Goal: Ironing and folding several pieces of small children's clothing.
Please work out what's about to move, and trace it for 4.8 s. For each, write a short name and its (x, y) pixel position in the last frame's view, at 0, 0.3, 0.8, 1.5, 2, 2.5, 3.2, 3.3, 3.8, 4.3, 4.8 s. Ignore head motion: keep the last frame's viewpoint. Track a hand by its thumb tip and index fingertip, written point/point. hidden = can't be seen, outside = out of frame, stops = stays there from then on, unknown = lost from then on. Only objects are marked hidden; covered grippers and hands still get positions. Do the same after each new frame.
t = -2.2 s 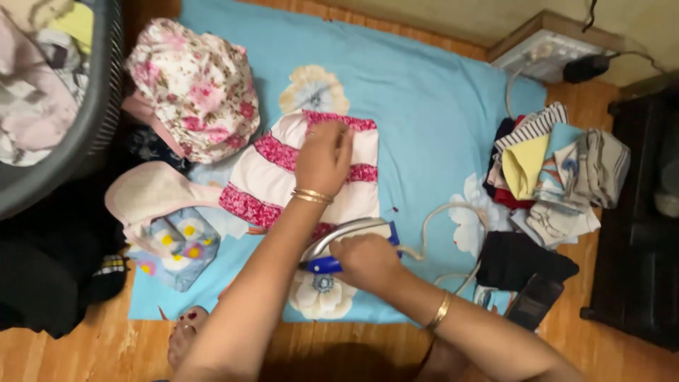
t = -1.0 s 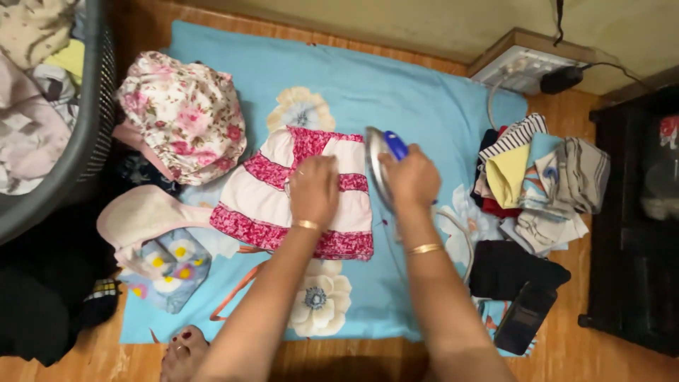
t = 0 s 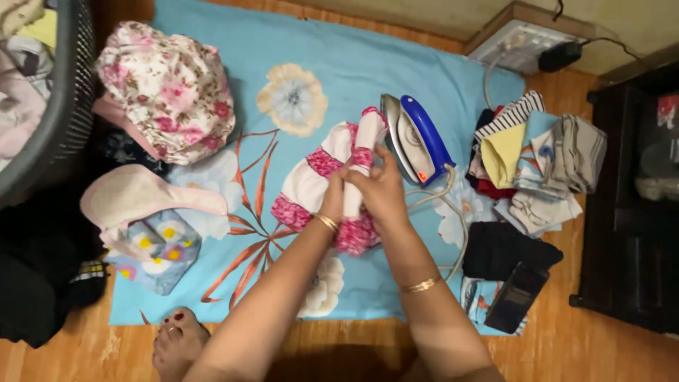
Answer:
pink and white striped skirt: (334, 183) (341, 175) (335, 184) (330, 198) (318, 184) (314, 185) (309, 184) (310, 181) (371, 233) (334, 167) (321, 182)
blue-handled clothes iron: (416, 141) (416, 141) (416, 141) (414, 143) (422, 165) (349, 146) (423, 169) (423, 167) (424, 166) (434, 160) (331, 167)
left hand: (341, 168)/(362, 157) (310, 145)/(330, 163) (327, 178)/(309, 173) (322, 183)/(335, 145) (308, 164)/(300, 144) (300, 173)/(283, 146) (362, 178)/(394, 155) (372, 180)/(393, 169) (369, 218)/(387, 197) (286, 158)/(265, 154) (277, 139)/(262, 150)
right hand: (347, 175)/(368, 146) (311, 210)/(336, 177) (362, 176)/(372, 169) (419, 134)/(434, 116) (415, 147)/(445, 137) (341, 136)/(364, 127) (415, 156)/(442, 158) (414, 155)/(442, 158) (415, 155)/(443, 155) (424, 150)/(454, 154) (319, 167)/(343, 157)

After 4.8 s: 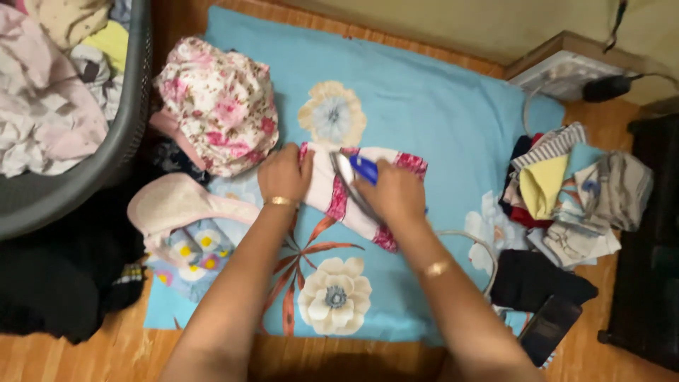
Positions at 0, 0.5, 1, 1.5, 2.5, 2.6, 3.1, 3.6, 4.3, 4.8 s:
pink and white striped skirt: (352, 196) (361, 188) (348, 191) (367, 188) (385, 197) (420, 170) (397, 183) (379, 189) (396, 191) (391, 182)
blue-handled clothes iron: (368, 186) (413, 173) (370, 180) (380, 222) (458, 177) (460, 179) (465, 169) (414, 182) (467, 173) (468, 169)
left hand: (313, 152)/(297, 161) (312, 152)/(298, 162) (305, 146)/(297, 159) (310, 147)/(300, 158) (361, 165)/(343, 152) (406, 161)/(391, 141) (381, 257)/(379, 238) (373, 257)/(378, 246) (368, 157)/(349, 150) (377, 125)/(370, 107)
right hand: (354, 183)/(378, 174) (404, 152)/(432, 155) (362, 168)/(383, 170) (363, 248)/(380, 233) (450, 159)/(477, 168) (454, 158)/(481, 167) (459, 155)/(481, 168) (407, 175)/(433, 178) (460, 154)/(485, 163) (464, 150)/(488, 164)

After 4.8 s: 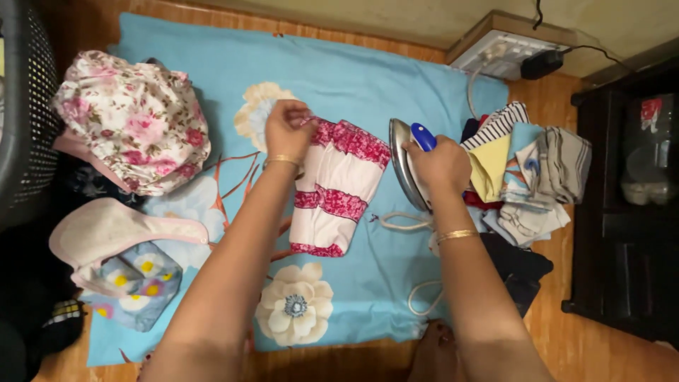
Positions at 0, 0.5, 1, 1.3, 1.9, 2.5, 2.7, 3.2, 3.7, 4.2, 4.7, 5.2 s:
pink and white striped skirt: (335, 186) (332, 183) (337, 187) (342, 190) (352, 171) (336, 229) (332, 231) (341, 198) (339, 200) (340, 181) (334, 190) (333, 197)
blue-handled clothes iron: (413, 161) (317, 189) (405, 158) (409, 161) (415, 150) (416, 148) (413, 152) (411, 156) (419, 178) (334, 205) (388, 183) (404, 182)
left hand: (319, 128)/(308, 111) (252, 129)/(243, 127) (308, 269)/(332, 232) (324, 242)/(336, 225) (333, 160)/(329, 160) (315, 264)/(325, 256) (316, 265)/(329, 256) (337, 188)/(316, 185) (319, 175)/(307, 184) (313, 208)/(279, 178) (336, 233)/(303, 186) (297, 208)/(273, 175)
right hand: (405, 143)/(432, 154) (293, 187)/(315, 175) (395, 146)/(422, 145) (400, 149)/(428, 150) (407, 136)/(436, 140) (406, 132)/(434, 133) (403, 136)/(432, 138) (401, 141)/(430, 143) (407, 163)/(429, 171) (313, 197)/(338, 185) (379, 171)/(403, 176) (395, 166)/(420, 170)

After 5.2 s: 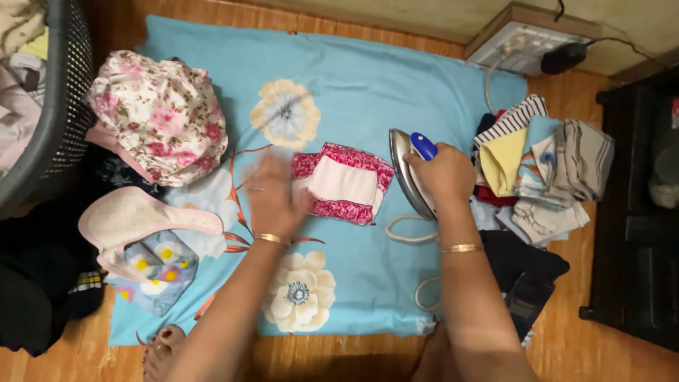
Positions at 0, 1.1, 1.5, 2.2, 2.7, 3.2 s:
pink and white striped skirt: (344, 184) (345, 186) (341, 158) (307, 180) (315, 166) (393, 135)
blue-handled clothes iron: (415, 171) (404, 147) (413, 156) (327, 151) (386, 136) hidden
left hand: (308, 194)/(286, 160) (349, 231)/(351, 184) (321, 171)/(325, 154) (283, 171)/(300, 172) (305, 172)/(307, 162) (388, 156)/(383, 135)
right hand: (406, 155)/(432, 160) (395, 134)/(419, 132) (401, 138)/(424, 142) (312, 136)/(337, 137) (376, 122)/(400, 125) (442, 145)/(439, 117)

